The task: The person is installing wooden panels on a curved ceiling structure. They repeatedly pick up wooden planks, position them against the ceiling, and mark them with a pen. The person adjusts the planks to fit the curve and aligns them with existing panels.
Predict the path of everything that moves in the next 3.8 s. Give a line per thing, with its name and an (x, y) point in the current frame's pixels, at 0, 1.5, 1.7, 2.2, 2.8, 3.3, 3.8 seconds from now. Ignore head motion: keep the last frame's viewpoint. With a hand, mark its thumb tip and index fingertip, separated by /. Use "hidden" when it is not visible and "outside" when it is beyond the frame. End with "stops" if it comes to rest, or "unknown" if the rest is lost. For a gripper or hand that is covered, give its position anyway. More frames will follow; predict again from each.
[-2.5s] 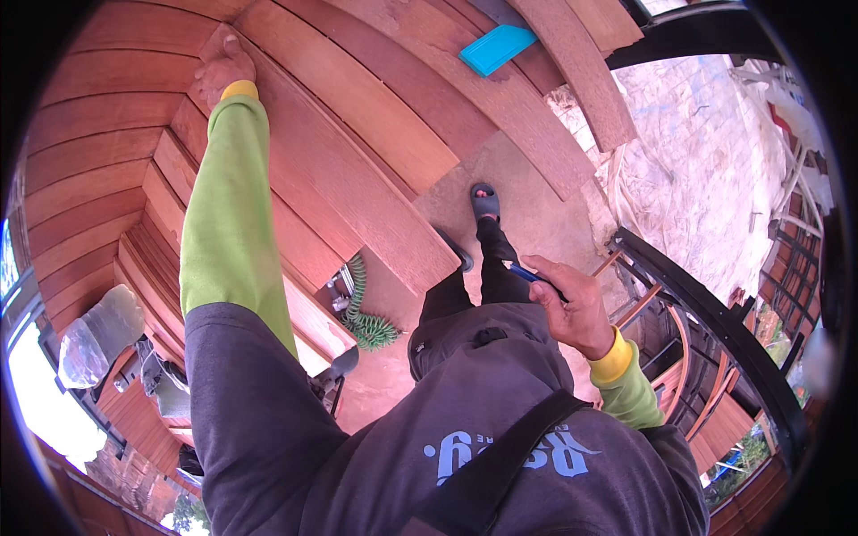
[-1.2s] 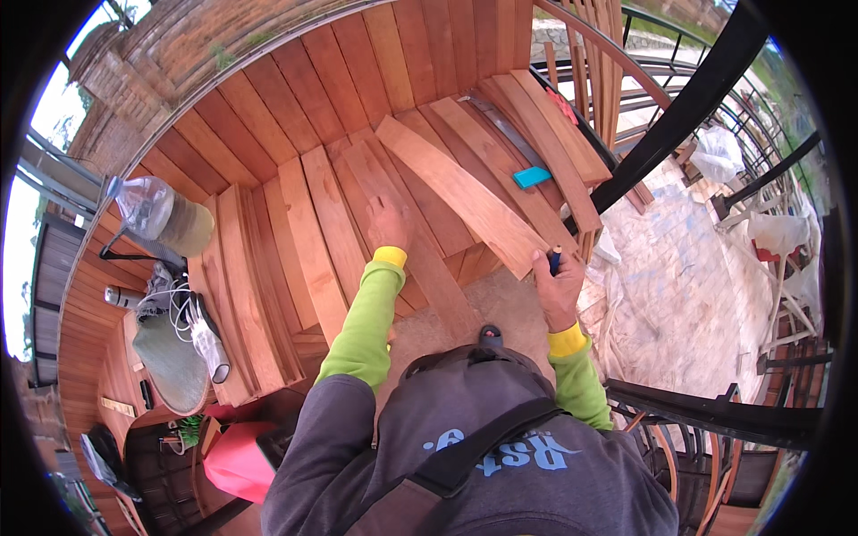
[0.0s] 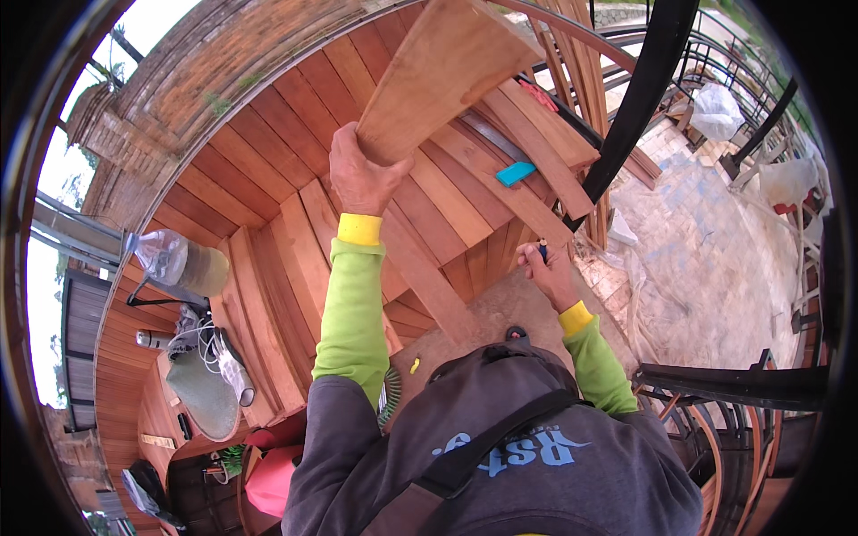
reddish-brown wooden plank: (413, 261) (514, 203) (520, 199) (480, 199) (504, 198) (452, 209) (441, 208)
light tan wooden plank: (440, 74) (424, 223) (425, 220) (428, 220) (426, 217) (415, 229) hidden
blue carpenter's pencil: (543, 252) (572, 292) (575, 288) (546, 272) (557, 272) (512, 267) (507, 262)
left hand: (404, 154)/(359, 124) (400, 196)/(387, 200) (434, 217)/(408, 219) (447, 286)/(460, 295) (451, 281)/(463, 287) (446, 280)/(447, 287) (443, 265)/(430, 270)
right hand: (527, 244)/(518, 252) (560, 281)/(566, 298) (564, 276)/(569, 294) (532, 265)/(539, 281) (542, 267)/(548, 279) (500, 263)/(506, 272) (492, 259)/(502, 273)

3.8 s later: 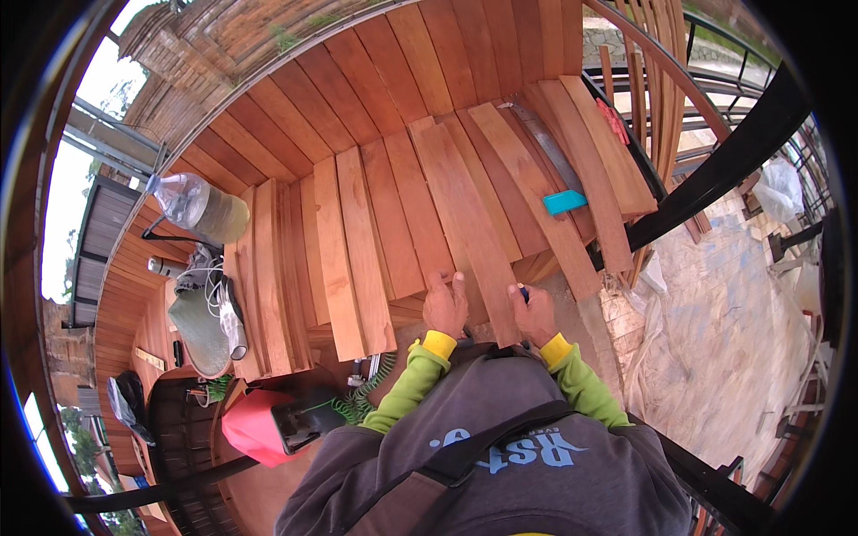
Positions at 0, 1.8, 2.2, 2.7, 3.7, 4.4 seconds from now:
reddish-brown wooden plank: (469, 228) (456, 216) (465, 214) (469, 221) stops
blue carpenter's pencil: (524, 293) (503, 315) (505, 318) (513, 321) (510, 320) (506, 314)
left hand: (459, 276)/(446, 276) (440, 234)/(427, 230) (484, 331)/(469, 282) (476, 322)/(465, 281) stops
right hand: (510, 287)/(516, 301) (488, 317)/(489, 319) (489, 317)/(492, 320) (496, 320)/(498, 319) (501, 318)/(497, 314) (495, 311)/(494, 319)

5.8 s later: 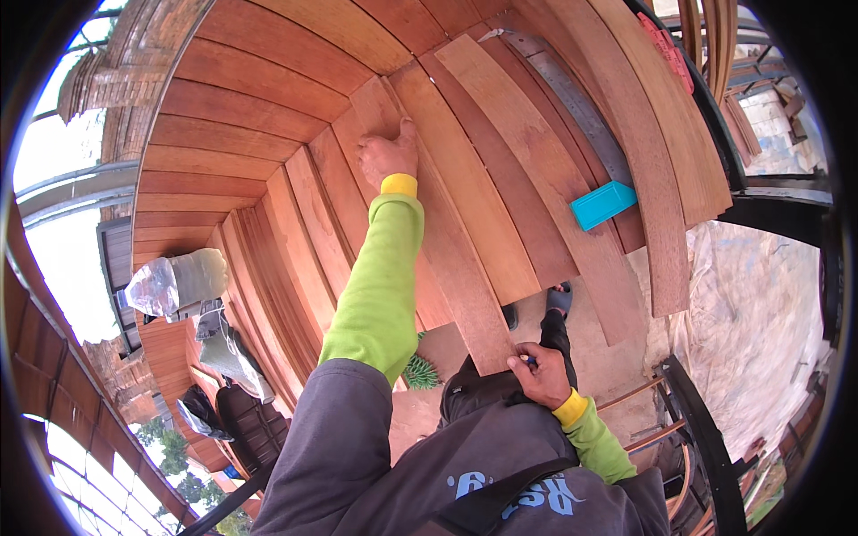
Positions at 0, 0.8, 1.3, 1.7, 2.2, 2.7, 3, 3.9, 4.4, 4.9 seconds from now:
reddish-brown wooden plank: (440, 228) (446, 228) (456, 249) (455, 252) (440, 241) (439, 233) (439, 233) (445, 245) (444, 229) (447, 220)
blue carpenter's pencil: (528, 362) (534, 358) (537, 359) (512, 370) (475, 357) (465, 349) (464, 352) (491, 380) (539, 296) (404, 74)
right hand: (511, 359)/(516, 351) (515, 359)/(520, 350) (516, 361)/(522, 349) (497, 370)/(519, 336) (473, 364)/(516, 330) (478, 352)/(512, 327) (475, 355)/(512, 327) (481, 379)/(521, 345) (532, 312)/(540, 284) (408, 74)/(409, 69)

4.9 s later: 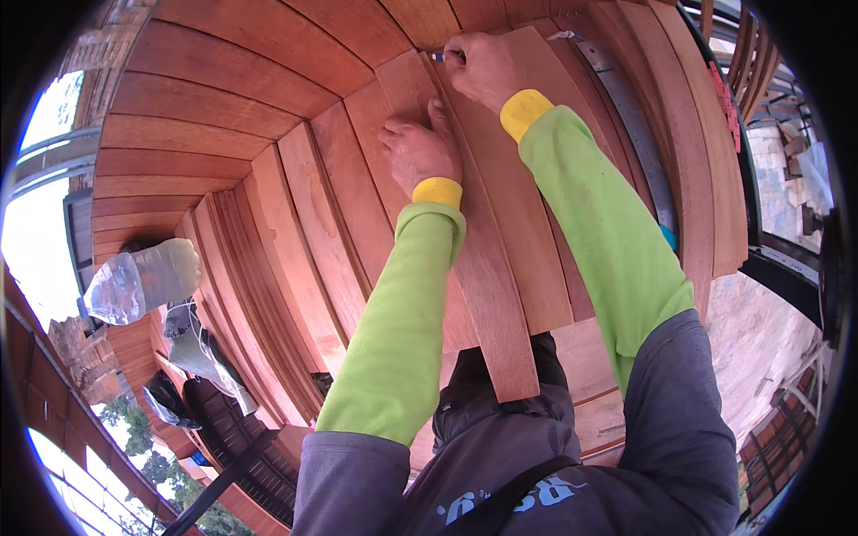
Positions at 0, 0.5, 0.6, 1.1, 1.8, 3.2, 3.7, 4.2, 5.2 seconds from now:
reddish-brown wooden plank: (472, 234) (483, 239) (488, 232) (478, 249) (481, 249) (474, 247) (477, 257) (453, 255) (447, 241)
blue carpenter's pencil: (444, 56) (491, 135) (502, 156) (554, 283) hidden hidden hidden (583, 412) (611, 382)
left hand: (437, 104)/(399, 130) (433, 105)/(404, 129) (436, 102)/(407, 125) (427, 102)/(395, 127) (429, 101)/(395, 126) (427, 102)/(392, 126) (427, 93)/(392, 117) (421, 93)/(372, 117) (392, 134)/(353, 154)
right hand: (449, 58)/(449, 52) (435, 43)/(436, 41) (450, 52)/(453, 49) (573, 290)/(560, 278) (429, 45)/(431, 41) (436, 54)/(438, 53) (466, 96)/(471, 92) (588, 418)/(588, 413) (590, 382)/(585, 384)

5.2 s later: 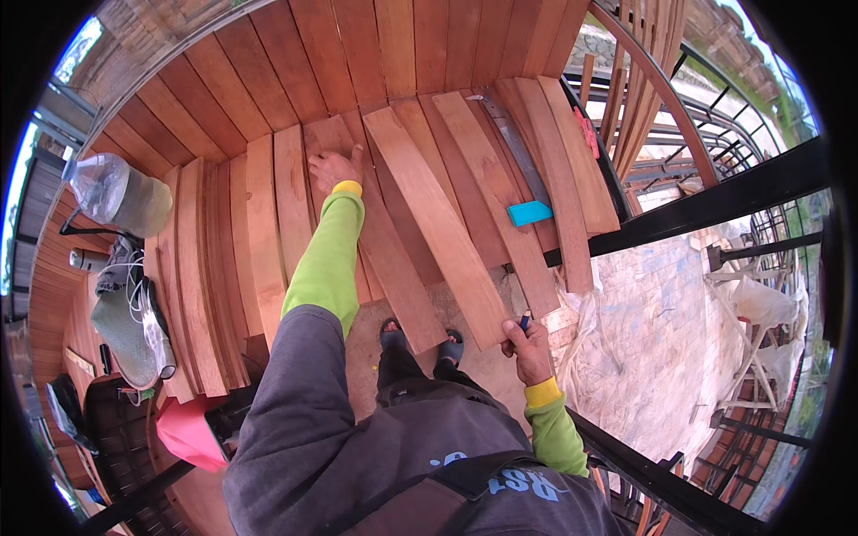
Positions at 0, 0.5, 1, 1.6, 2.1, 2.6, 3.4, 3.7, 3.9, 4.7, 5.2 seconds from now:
reddish-brown wooden plank: (379, 241) (378, 234) (378, 234) (378, 234) (378, 234) (378, 234) (378, 234) (383, 238) (384, 239) (428, 225) (448, 229)
light tan wooden plank: (436, 221) (406, 232) (226, 257) (196, 268) stops
light wooden plank with dark knots: (294, 208) (294, 208) (294, 208) (294, 208) (294, 208) (294, 208) (298, 242) (298, 241) (296, 240) (296, 245) (314, 240)
blue carpenter's pencil: (523, 324) (461, 361) (457, 347) (449, 322) (477, 300) (455, 310) (444, 288) (441, 294) (440, 294) (473, 302) (486, 302)
left hand: (361, 149)/(329, 159) (439, 255)/(394, 249) (264, 300)/(225, 297) (208, 280)/(195, 285) (209, 266)/(192, 273) (341, 338)/(332, 335) (309, 359)/(308, 356) (272, 362)/(275, 354) (270, 359)/(272, 352) (324, 351)/(332, 349) (349, 326)/(359, 330)
right hand: (504, 324)/(500, 333) (447, 368)/(458, 366) (441, 359)/(444, 345) (437, 327)/(439, 317) (473, 309)/(468, 314) (442, 314)/(444, 319) (429, 291)/(435, 306) (426, 300)/(433, 311) (424, 300)/(427, 310) (461, 298)/(464, 308) (477, 296)/(478, 307)

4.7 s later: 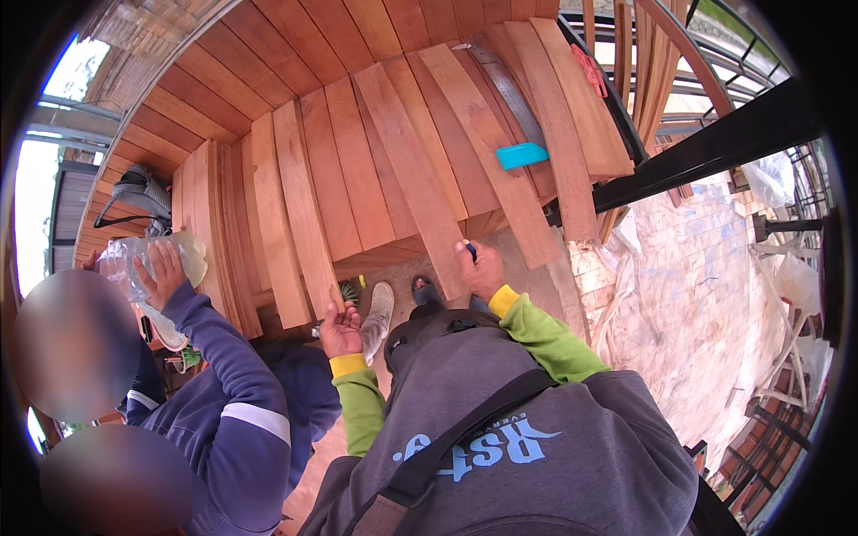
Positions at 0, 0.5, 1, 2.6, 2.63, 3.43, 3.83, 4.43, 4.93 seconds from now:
reddish-brown wooden plank: (413, 174) (432, 176) (458, 174) (413, 179) (414, 180) (411, 173) (413, 171) (417, 176) (417, 179)
light wooden plank with dark knots: (303, 208) (318, 201) (397, 195) hidden hidden hidden hidden hidden hidden
blue carpenter's pencil: (471, 251) (485, 250) (521, 269) (465, 257) (465, 257) (458, 255) (465, 270) (468, 275) (492, 287)
left hand: (329, 303)/(337, 302) (346, 278)/(358, 281) (420, 284)/(427, 286) (396, 164)/(400, 165) (397, 162)/(401, 163) (394, 155)/(394, 155) (394, 153)/(392, 153) (444, 283)/(427, 222) (445, 277)/(425, 224)
right hand: (456, 246)/(463, 257) (473, 244)/(477, 256) (504, 260)/(510, 277) (455, 252)/(455, 260) (455, 252)/(455, 259) (446, 252)/(446, 256) (451, 270)/(452, 271) (447, 272)/(460, 278) (482, 277)/(479, 290)

